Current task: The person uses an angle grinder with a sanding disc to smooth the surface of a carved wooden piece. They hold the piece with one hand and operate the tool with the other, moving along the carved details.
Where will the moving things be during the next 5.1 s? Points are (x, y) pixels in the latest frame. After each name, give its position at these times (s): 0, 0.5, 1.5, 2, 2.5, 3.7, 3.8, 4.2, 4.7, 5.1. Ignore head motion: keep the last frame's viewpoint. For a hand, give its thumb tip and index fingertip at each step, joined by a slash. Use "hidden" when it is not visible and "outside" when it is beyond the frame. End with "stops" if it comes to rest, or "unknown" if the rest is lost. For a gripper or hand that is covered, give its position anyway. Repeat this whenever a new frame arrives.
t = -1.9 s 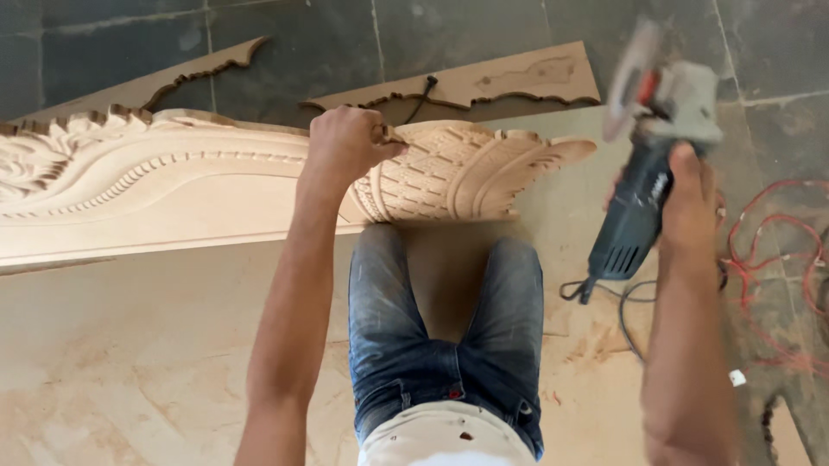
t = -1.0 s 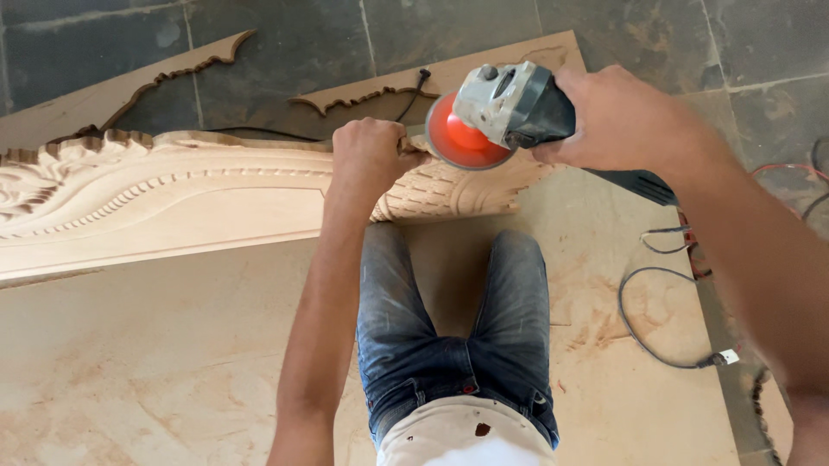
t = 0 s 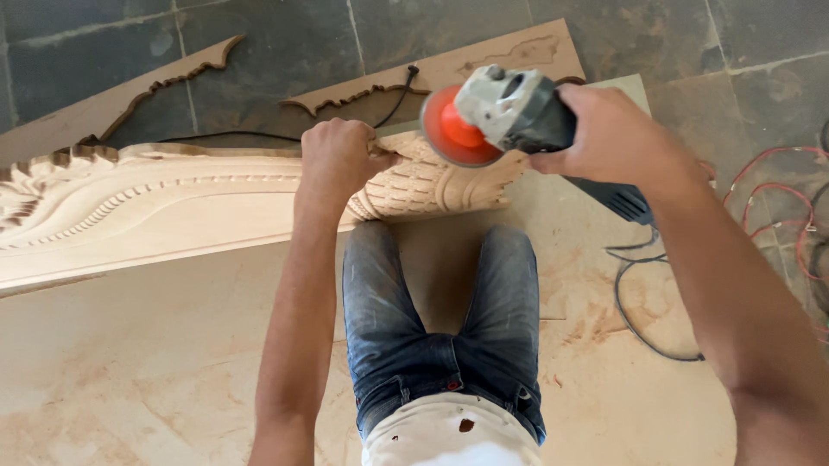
angle grinder with orange sanding disc: (541, 126) (577, 131) (535, 131) (564, 136) (635, 161) (588, 220) (606, 202) (583, 165) (495, 169) (470, 177)
long carved wooden panel: (260, 194) (261, 196) (261, 195) (261, 194) (277, 196) (266, 184) (259, 194) (240, 185) stops
left hand: (400, 164)/(370, 149) (397, 161)/(368, 148) (396, 161)/(366, 149) (395, 162)/(367, 141) (438, 144)/(437, 127) (463, 148)/(449, 138) (467, 148)/(449, 135) (355, 100)/(330, 129) (358, 129)/(338, 151) (365, 124)/(346, 145)
right hand: (535, 169)/(556, 119) (560, 171)/(588, 130) (531, 171)/(547, 131) (545, 171)/(569, 134) (613, 176)/(626, 149) (605, 215)/(574, 211) (618, 206)/(589, 196) (613, 171)/(574, 141) (545, 148)/(475, 167) (506, 152)/(452, 172)

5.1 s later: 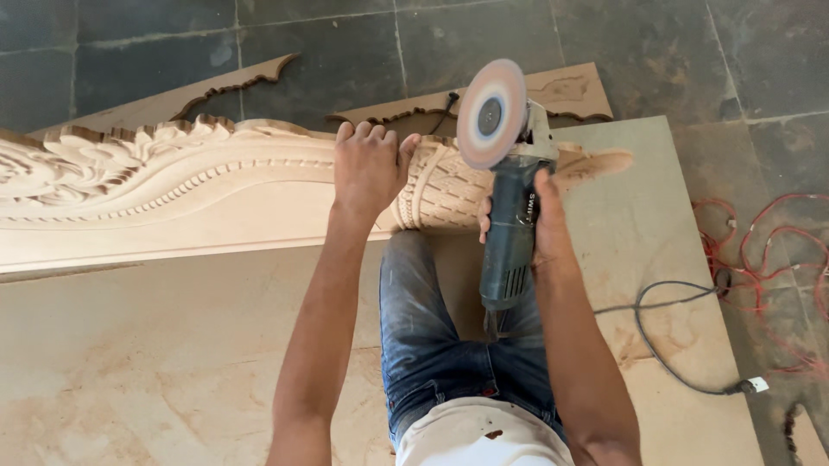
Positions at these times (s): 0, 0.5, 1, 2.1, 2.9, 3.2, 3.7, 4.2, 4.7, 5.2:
angle grinder with orange sanding disc: (513, 189) (515, 191) (512, 193) (513, 187) (510, 181) (517, 170) (534, 191) (525, 190) (518, 188) (513, 189)
right hand: (552, 167)/(494, 184) (528, 187)/(498, 188) (517, 194)/(495, 192) (512, 191)/(501, 184) (500, 190)/(501, 176) (516, 182)/(507, 162) (577, 184)/(517, 179) (569, 167)/(508, 187) (540, 181)/(503, 184) (517, 197)/(499, 185)

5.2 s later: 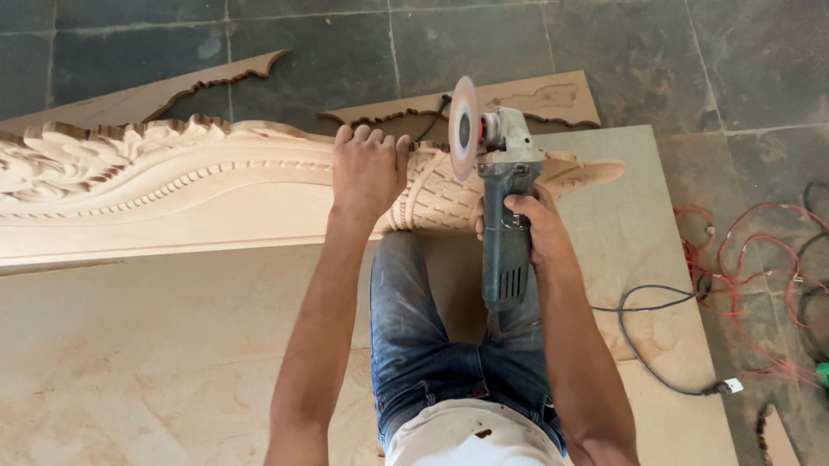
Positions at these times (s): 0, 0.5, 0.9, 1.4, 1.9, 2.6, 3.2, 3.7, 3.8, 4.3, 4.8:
angle grinder with orange sanding disc: (506, 192) (502, 179) (515, 189) (499, 186) (494, 169) (532, 177) (589, 139) (550, 129) (548, 128) (544, 127) (555, 124)
right hand: (511, 200)/(492, 188) (500, 189)/(494, 170) (517, 196)/(499, 185) (494, 199)/(494, 177) (485, 184)/(487, 159) (571, 154)/(515, 169) (568, 168)/(585, 123) (551, 166)/(562, 105) (549, 165)/(564, 105) (548, 162)/(571, 116) (560, 163)/(587, 111)

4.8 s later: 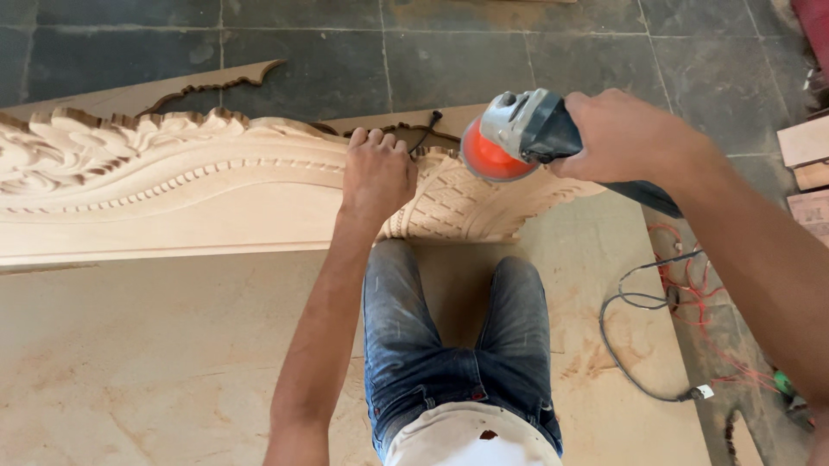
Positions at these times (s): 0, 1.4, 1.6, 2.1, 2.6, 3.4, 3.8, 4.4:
angle grinder with orange sanding disc: (553, 136) (549, 139) (544, 141) (544, 146) (606, 145) (524, 201) (519, 199) (511, 198)
right hand: (558, 171)/(581, 126) (553, 174)/(558, 114) (550, 176)/(546, 113) (550, 180)/(549, 126) (589, 175)/(597, 131) (563, 186)/(506, 193) (552, 188)/(503, 192) (507, 205)/(496, 189)

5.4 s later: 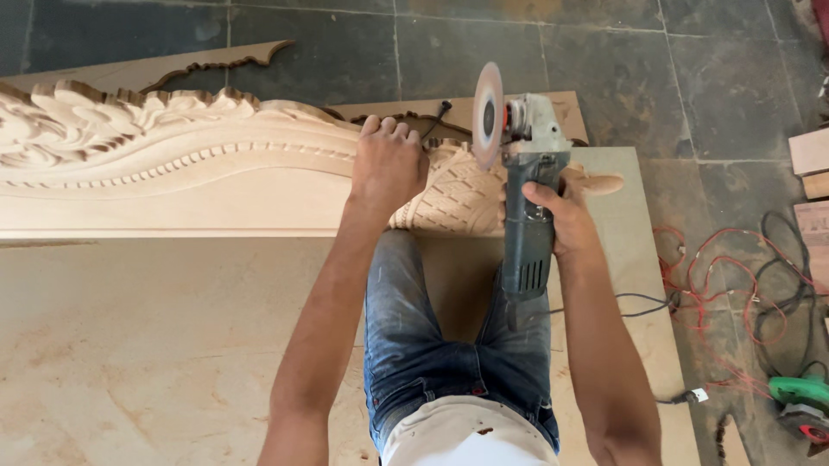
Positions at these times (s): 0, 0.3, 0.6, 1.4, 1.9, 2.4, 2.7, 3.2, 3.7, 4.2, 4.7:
angle grinder with orange sanding disc: (530, 183) (526, 189) (525, 189) (541, 171) (591, 169) (577, 145) (566, 142) (560, 143) (571, 140) (561, 146) (565, 144)
right hand: (528, 190)/(518, 170) (526, 194)/(513, 181) (523, 196)/(511, 182) (548, 180)/(529, 156) (605, 161)/(578, 161) (576, 181)/(603, 143) (568, 177)/(596, 138) (561, 180)/(584, 132) (575, 178)/(599, 132) (559, 182)/(579, 135) (564, 180)/(585, 137)

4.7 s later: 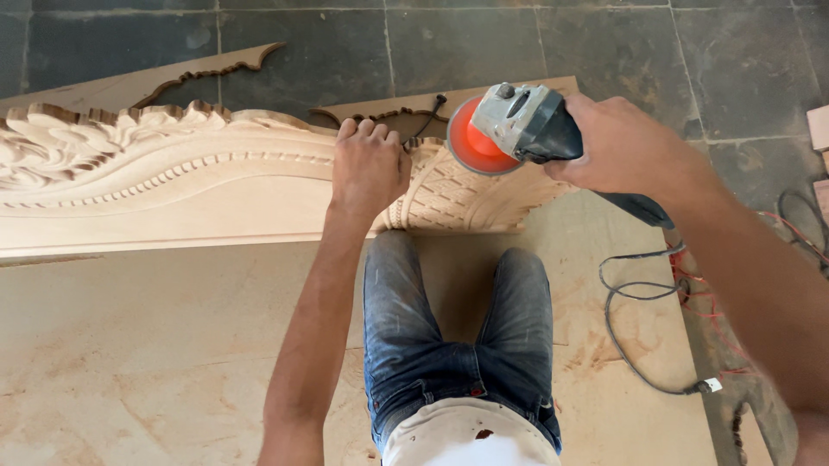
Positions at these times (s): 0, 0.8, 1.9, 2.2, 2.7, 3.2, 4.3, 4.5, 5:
angle grinder with orange sanding disc: (551, 135) (550, 135) (528, 178) (516, 180) (575, 163) (541, 178) (502, 179) (495, 174) (518, 178)
left hand: (401, 150)/(388, 156) (400, 149)/(386, 155) (418, 156)/(447, 135) (413, 147)/(425, 122) (419, 146)/(421, 127) (411, 143)/(418, 125) (412, 140)/(411, 129) (405, 144)/(407, 137) (400, 146)/(404, 145)
right hand: (550, 171)/(572, 125) (549, 172)/(568, 125) (536, 178)/(511, 168) (521, 183)/(505, 170) (611, 164)/(554, 153) (556, 180)/(525, 168) (492, 192)/(495, 172) (482, 188)/(488, 166) (517, 187)/(505, 167)

